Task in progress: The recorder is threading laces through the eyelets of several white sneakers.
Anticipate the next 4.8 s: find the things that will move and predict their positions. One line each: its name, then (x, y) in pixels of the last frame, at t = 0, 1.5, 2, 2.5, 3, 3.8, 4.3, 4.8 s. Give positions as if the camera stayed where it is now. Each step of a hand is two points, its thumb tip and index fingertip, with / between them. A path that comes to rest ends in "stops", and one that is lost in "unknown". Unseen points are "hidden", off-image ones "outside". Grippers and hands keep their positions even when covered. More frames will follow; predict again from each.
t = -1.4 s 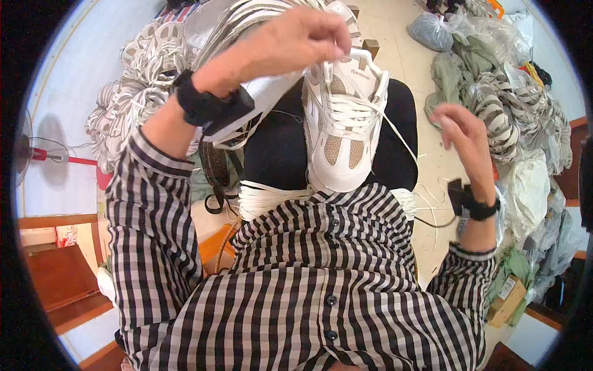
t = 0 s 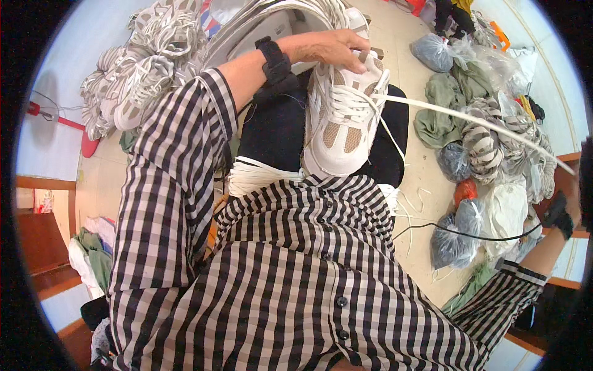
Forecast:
white shoelace: (366, 102) (350, 106) (346, 105) (347, 107) (355, 96) (343, 100) (348, 100) (361, 101)
left hand: (365, 74)/(362, 64) (368, 75)/(370, 71) (343, 81)/(345, 74) (349, 81)/(351, 78) (224, 76)/(243, 58) (99, 142)/(99, 142) (195, 145)/(199, 136) (368, 87)/(374, 83)

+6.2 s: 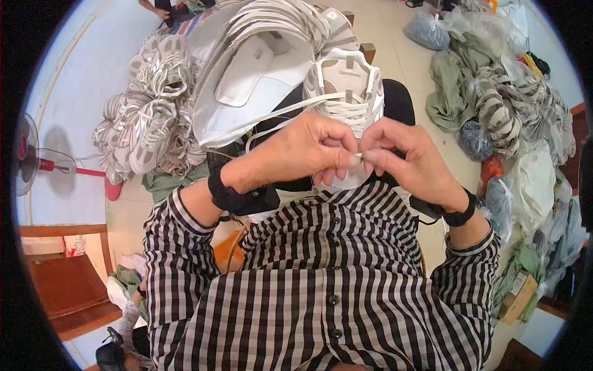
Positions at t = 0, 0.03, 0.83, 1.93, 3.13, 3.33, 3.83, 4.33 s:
white and tan sneaker upper: (345, 111) (345, 111) (346, 123) (345, 126) (345, 130) (344, 128) (345, 123) (345, 124)
white shoelace: (338, 109) (339, 110) (344, 115) (345, 118) (351, 125) (350, 123) (347, 115) (356, 113)
left hand: (356, 158)/(350, 167) (358, 155)/(350, 165) (331, 93)/(325, 92) (339, 96)/(339, 88) (353, 98)/(349, 94) (350, 98)/(343, 95) (338, 91)/(336, 89) (344, 88)/(346, 90)
right hand: (369, 156)/(364, 151) (370, 153)/(365, 148) (364, 79)/(364, 69) (368, 86)/(370, 81) (368, 101)/(369, 96) (370, 104)/(371, 94) (374, 102)/(369, 84) (513, 191)/(514, 187)

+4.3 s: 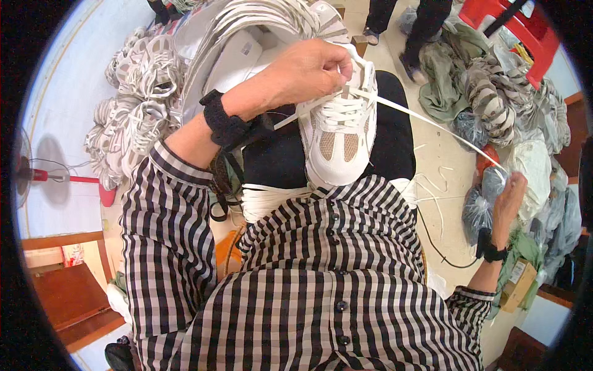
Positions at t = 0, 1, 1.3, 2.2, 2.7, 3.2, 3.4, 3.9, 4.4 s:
white shoelace: (350, 106) (341, 103) (341, 102) (339, 105) stops
left hand: (339, 80)/(340, 82) (290, 68)/(290, 71) (264, 56)/(277, 50) (313, 94)/(310, 88) (313, 89)/(309, 101) (309, 81)/(312, 85) (313, 91)/(320, 87) (323, 96)/(323, 90) (322, 86)/(322, 83)
right hand: (510, 181)/(511, 176) (382, 120)/(383, 110) (404, 101)/(398, 92) (393, 88)/(392, 83) (380, 101)/(382, 102) (380, 102)/(384, 103) (380, 101)/(384, 104) (378, 107)/(382, 108) (378, 108)/(379, 103)

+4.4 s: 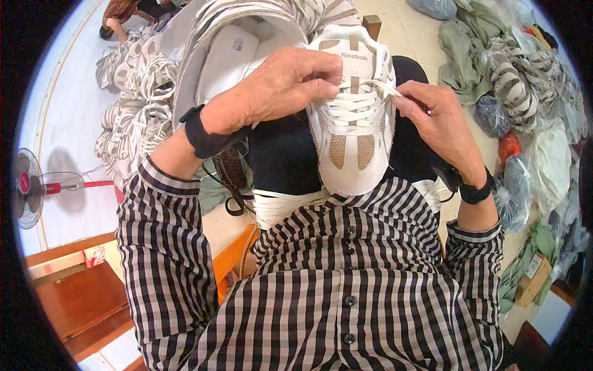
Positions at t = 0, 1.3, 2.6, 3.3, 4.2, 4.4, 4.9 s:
left hand: (332, 80)/(331, 76) (333, 94)/(334, 92) (350, 77)/(335, 79) (345, 79)/(340, 79) (330, 74)/(333, 63) (333, 78)/(335, 71) (299, 92)/(306, 81)
right hand: (399, 102)/(399, 96) (354, 65)/(344, 54) (419, 81)/(430, 93) (439, 78)/(439, 77) (408, 91)/(405, 89) (417, 88)/(413, 81) (434, 98)/(437, 86)

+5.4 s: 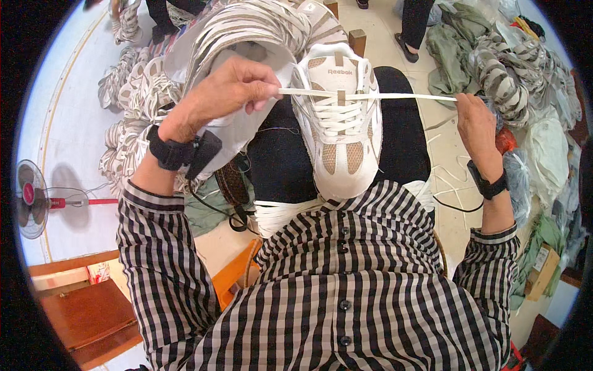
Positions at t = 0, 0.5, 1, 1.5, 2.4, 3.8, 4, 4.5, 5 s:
left hand: (278, 89)/(273, 96) (245, 100)/(254, 89) (203, 121)/(209, 112) (120, 199)/(121, 194) (163, 207)/(164, 208) (310, 99)/(310, 94) (312, 94)/(309, 86) (289, 102)/(308, 87) (310, 95)/(309, 89)
right hand: (460, 101)/(461, 102) (485, 125)/(482, 121) (514, 157)/(516, 148) (526, 150)/(525, 139) (373, 92)/(378, 91) (376, 91)/(381, 94) (377, 91)/(383, 94) (400, 80)/(395, 72) (381, 101)/(369, 87)

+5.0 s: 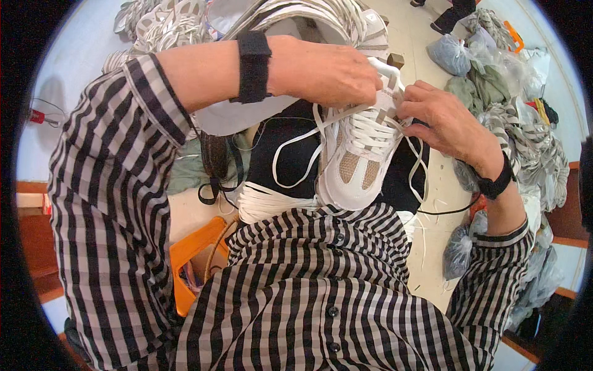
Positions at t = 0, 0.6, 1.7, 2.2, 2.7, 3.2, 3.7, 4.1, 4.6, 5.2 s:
left hand: (350, 99)/(351, 94) (359, 101)/(356, 94) (519, 64)/(515, 45) (351, 91)/(351, 84) (270, 65)/(270, 66) (258, 85)/(259, 90) (261, 77)/(260, 83) (255, 85)/(255, 91) (200, 55)/(204, 54) (195, 43)/(199, 21)
right hand: (411, 133)/(406, 116) (395, 109)/(394, 109) (396, 166)/(402, 151) (446, 138)/(439, 145) (429, 138)/(433, 136) (435, 114)/(440, 118) (407, 155)/(416, 151) (431, 116)/(439, 122) (410, 134)/(410, 139) (412, 122)/(417, 114)

